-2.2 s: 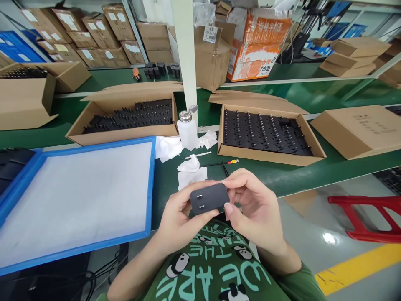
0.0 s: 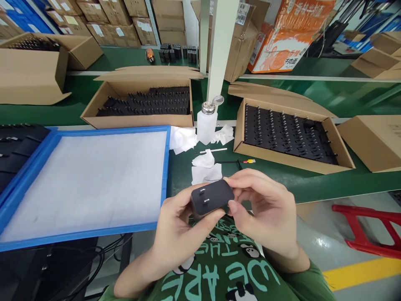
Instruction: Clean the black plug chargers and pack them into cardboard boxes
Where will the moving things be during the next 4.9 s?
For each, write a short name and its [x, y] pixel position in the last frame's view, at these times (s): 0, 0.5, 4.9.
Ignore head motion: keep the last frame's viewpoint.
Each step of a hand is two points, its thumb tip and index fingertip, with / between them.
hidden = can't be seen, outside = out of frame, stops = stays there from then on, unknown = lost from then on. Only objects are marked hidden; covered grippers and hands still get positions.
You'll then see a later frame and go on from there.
black plug charger: [212, 197] [168, 196] [240, 209]
left hand: [221, 209]/[218, 189] [177, 204]/[181, 193] [225, 210]/[239, 189]
right hand: [228, 201]/[225, 186] [185, 194]/[174, 187] [253, 206]/[254, 183]

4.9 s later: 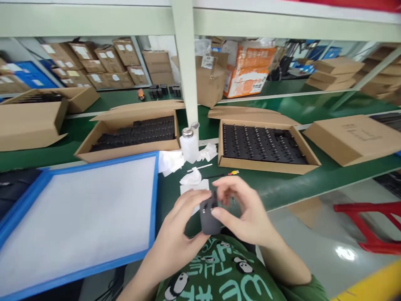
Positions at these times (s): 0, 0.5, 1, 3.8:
black plug charger: [210, 215] [229, 202] [302, 123] hidden
flat cardboard box of black chargers: [264, 145] [264, 145] [264, 145] [256, 148]
left hand: [203, 221]/[209, 197] [220, 209]/[226, 189] [254, 166]/[250, 155] [218, 115]/[210, 119]
right hand: [216, 209]/[215, 190] [231, 206]/[229, 183] [304, 128]/[304, 123] [337, 101]/[333, 87]

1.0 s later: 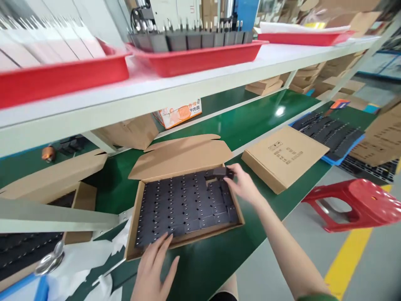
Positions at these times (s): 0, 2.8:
flat cardboard box of black chargers: [185, 206] [193, 201]
left hand: [173, 255]/[171, 234] [108, 206]/[101, 211]
right hand: [224, 180]/[224, 172] [247, 145]/[245, 123]

